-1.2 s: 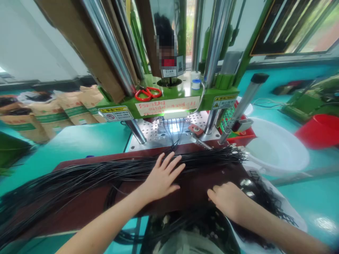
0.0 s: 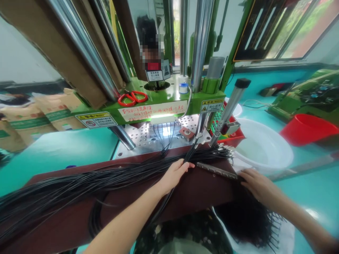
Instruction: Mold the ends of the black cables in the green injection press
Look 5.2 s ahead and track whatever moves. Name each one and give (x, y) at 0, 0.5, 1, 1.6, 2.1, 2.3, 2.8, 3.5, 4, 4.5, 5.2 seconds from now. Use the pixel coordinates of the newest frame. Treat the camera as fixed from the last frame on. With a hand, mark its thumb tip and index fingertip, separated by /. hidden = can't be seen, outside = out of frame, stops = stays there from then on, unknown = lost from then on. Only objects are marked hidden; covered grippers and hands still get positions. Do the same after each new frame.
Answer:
small bunch of black cables with silver connectors: (183, 164) (188, 186) (178, 196) (182, 194) (181, 194) (169, 189) (165, 191) (170, 197) (178, 192) (170, 187) (171, 187)
slotted metal fixture bar: (217, 171) (193, 174) (190, 175) (190, 175) (190, 175) (192, 174) (200, 174) (189, 184) (177, 173) stops
left hand: (189, 163)/(194, 167) (192, 195)/(193, 198) (178, 205)/(180, 211) (187, 192)/(188, 200) (188, 189)/(190, 195) (178, 185)/(175, 191) (170, 190)/(169, 199) (176, 199)/(176, 203) (182, 192)/(180, 199) (175, 187)/(176, 192) (180, 188)/(176, 194)
right hand: (242, 181)/(238, 179) (215, 176)/(210, 174) (174, 201)/(166, 193) (181, 174)/(171, 174) (181, 186)/(171, 175) (206, 172)/(199, 170) (222, 170)/(219, 173) (200, 207)/(205, 206) (187, 180)/(185, 192) (188, 181)/(181, 177) (189, 181)/(183, 173)

